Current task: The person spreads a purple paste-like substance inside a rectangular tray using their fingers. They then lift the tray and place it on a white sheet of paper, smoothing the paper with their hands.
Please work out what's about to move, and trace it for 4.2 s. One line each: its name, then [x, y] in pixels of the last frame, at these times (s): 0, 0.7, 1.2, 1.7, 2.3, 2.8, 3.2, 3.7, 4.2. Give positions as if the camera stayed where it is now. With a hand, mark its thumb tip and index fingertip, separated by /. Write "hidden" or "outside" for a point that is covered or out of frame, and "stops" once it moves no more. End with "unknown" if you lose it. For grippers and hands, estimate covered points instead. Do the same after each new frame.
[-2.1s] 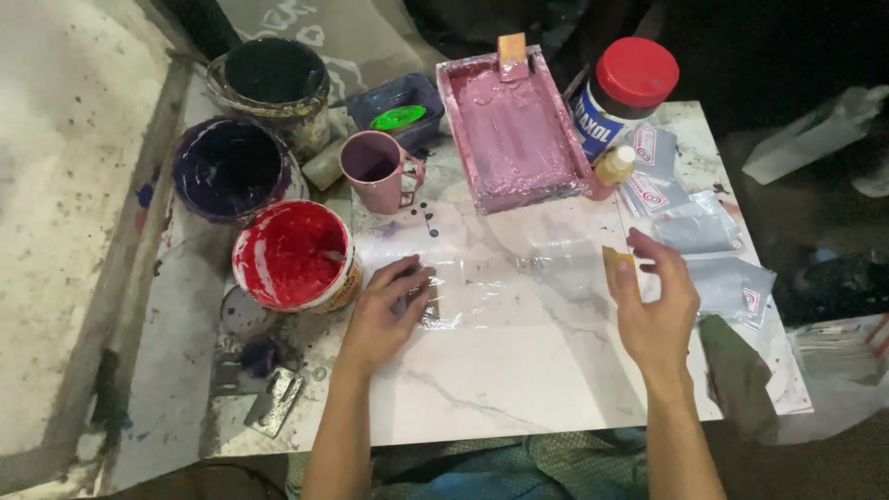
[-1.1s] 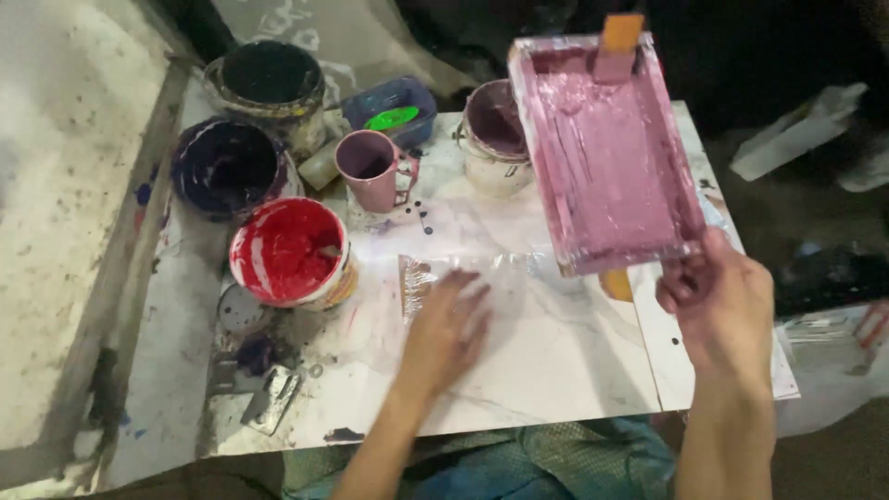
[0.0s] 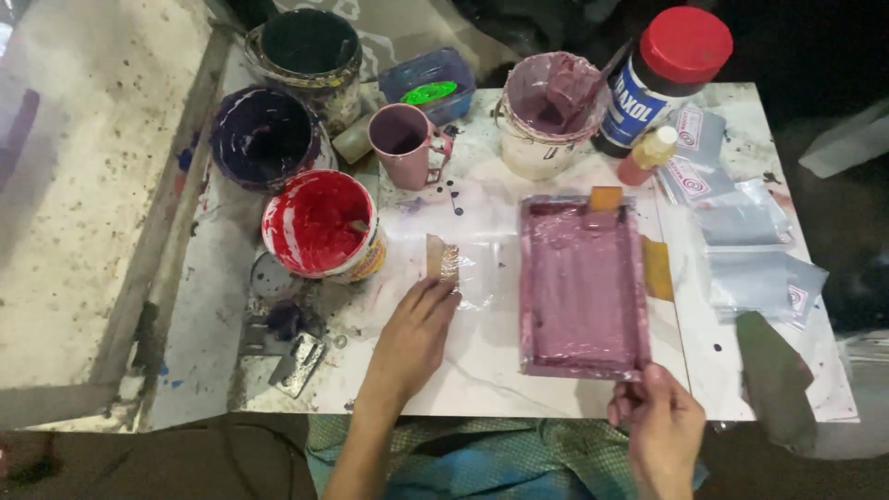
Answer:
rectangular screen-printing tray with purple paste: [583, 286] [471, 283] [453, 282] [510, 286] [462, 280] stops
left hand: [441, 317]/[457, 294] [415, 309]/[416, 280] [427, 339]/[402, 281] [508, 374]/[450, 287] [463, 360]/[406, 282] [458, 358]/[404, 281] [456, 358]/[413, 288] [455, 356]/[410, 291] [475, 360]/[393, 278]
right hand: [653, 371]/[630, 382] [534, 344]/[525, 379] [522, 345]/[519, 374] [595, 355]/[579, 386] [525, 348]/[526, 371] [516, 353]/[519, 354] [513, 358]/[516, 353] [509, 356]/[521, 349] [520, 312]/[535, 281]

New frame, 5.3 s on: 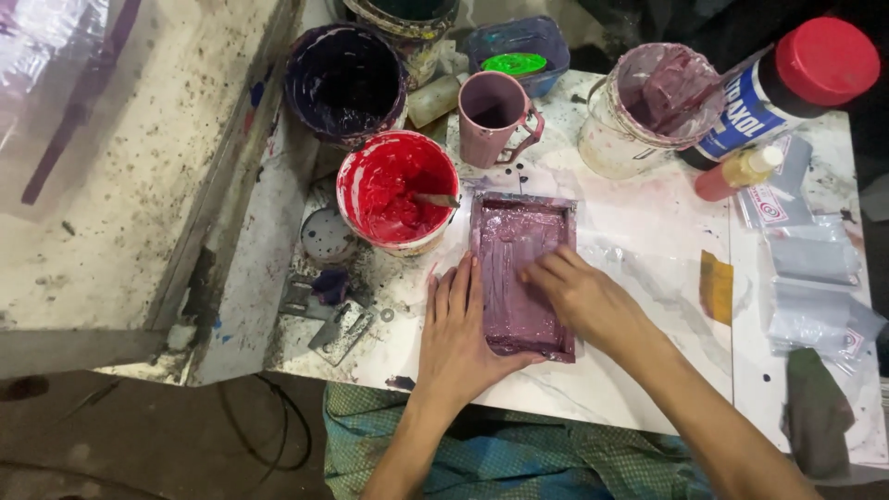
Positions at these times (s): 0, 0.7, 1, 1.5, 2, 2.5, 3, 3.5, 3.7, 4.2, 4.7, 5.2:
small orange squeegee: [533, 276] [523, 281] [520, 276] [522, 272] [521, 294] [511, 284] [522, 241] [542, 229] [539, 246] [544, 246] [544, 233] [490, 300]
right hand: [541, 281]/[524, 274] [532, 281]/[519, 276] [531, 289]/[515, 276] [531, 283]/[518, 270] [535, 309]/[518, 292] [525, 293]/[508, 282] [526, 248]/[521, 235] [552, 236]/[548, 223] [550, 249]/[542, 246] [544, 258]/[539, 244] [548, 243]/[545, 231] [505, 304]/[495, 303]

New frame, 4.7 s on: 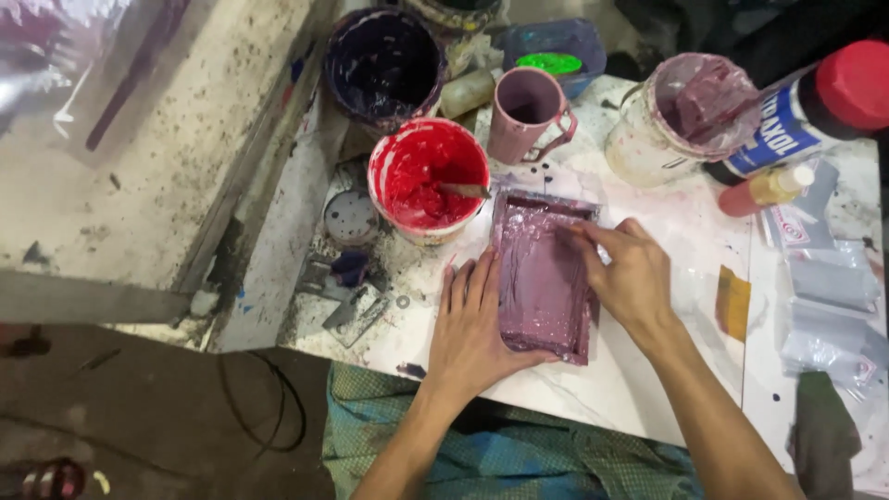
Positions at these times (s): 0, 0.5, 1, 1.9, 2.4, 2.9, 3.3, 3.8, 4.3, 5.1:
rectangular screen-printing tray with purple paste: [543, 275] [542, 272] [544, 278] [547, 279] [547, 278] [549, 276] [554, 276] [540, 240] [618, 277] [612, 284]
small orange squeegee: [574, 232] [515, 294] [553, 243] [597, 217] [693, 211] stops
left hand: [560, 367]/[500, 257] [556, 368]/[498, 256] [559, 367]/[499, 257] [561, 368]/[502, 259] [563, 369]/[501, 257] [527, 363]/[514, 298] [506, 352]/[506, 301] [492, 329]/[469, 272] [560, 361]/[550, 314] [572, 365]/[577, 318]
right hand: [572, 244]/[570, 231] [524, 301]/[513, 300] [559, 247]/[562, 233] [590, 225]/[585, 210] [642, 222]/[648, 190] [658, 274]/[654, 222] [645, 267]/[637, 215] [638, 273]/[641, 219] [705, 340]/[670, 295] [658, 345]/[657, 323]

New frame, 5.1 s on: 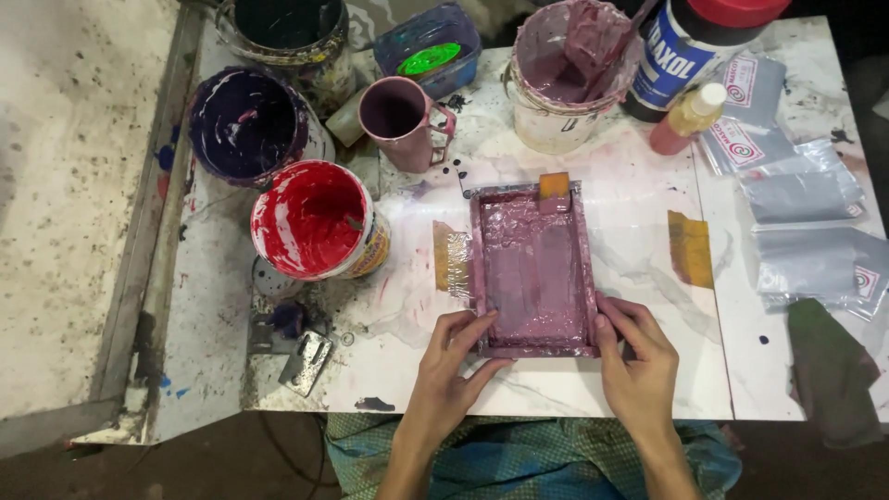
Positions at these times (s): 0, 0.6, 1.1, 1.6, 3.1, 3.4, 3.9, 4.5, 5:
rectangular screen-printing tray with purple paste: [533, 269] [530, 268] [531, 269] [526, 269] [515, 272] [514, 274] [514, 268] stops
small orange squeegee: [554, 190] [554, 190] [554, 190] [554, 190] [488, 235] [486, 292] [506, 308] [500, 325] [506, 320]
left hand: [508, 364]/[497, 316] [507, 362]/[499, 312] [518, 369]/[488, 299] [522, 362]/[475, 283] [536, 353]/[474, 279] stops
right hand: [599, 320]/[597, 296] [596, 318]/[595, 295] [619, 307]/[617, 282] [612, 238]/[601, 200] [523, 251]/[507, 232] [526, 295]/[510, 276] [554, 318]/[529, 295] [546, 322]/[527, 309] [544, 315]/[532, 307]

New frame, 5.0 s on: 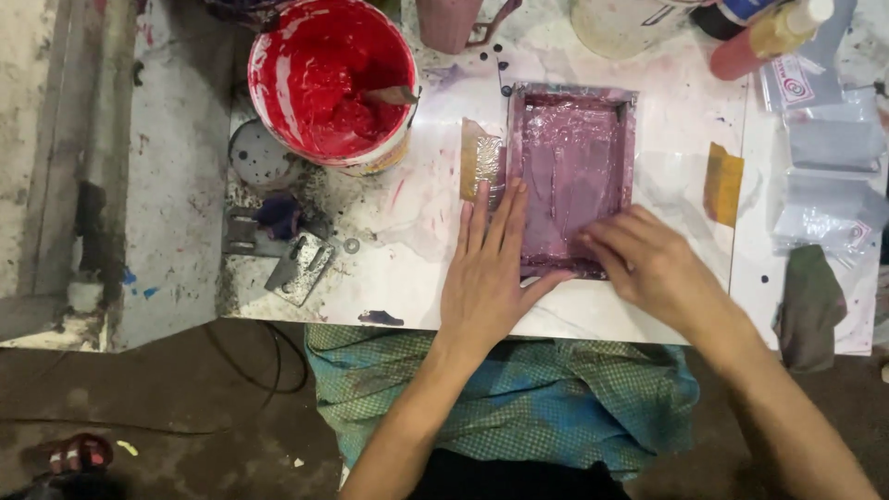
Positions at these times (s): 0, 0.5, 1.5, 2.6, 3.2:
small orange squeegee: [586, 240] [576, 245] [588, 231] [589, 213] [580, 218]
right hand: [586, 242]/[577, 231] [585, 251]/[566, 235] [590, 230]/[582, 222] [590, 224]/[581, 208] [585, 225]/[569, 204]

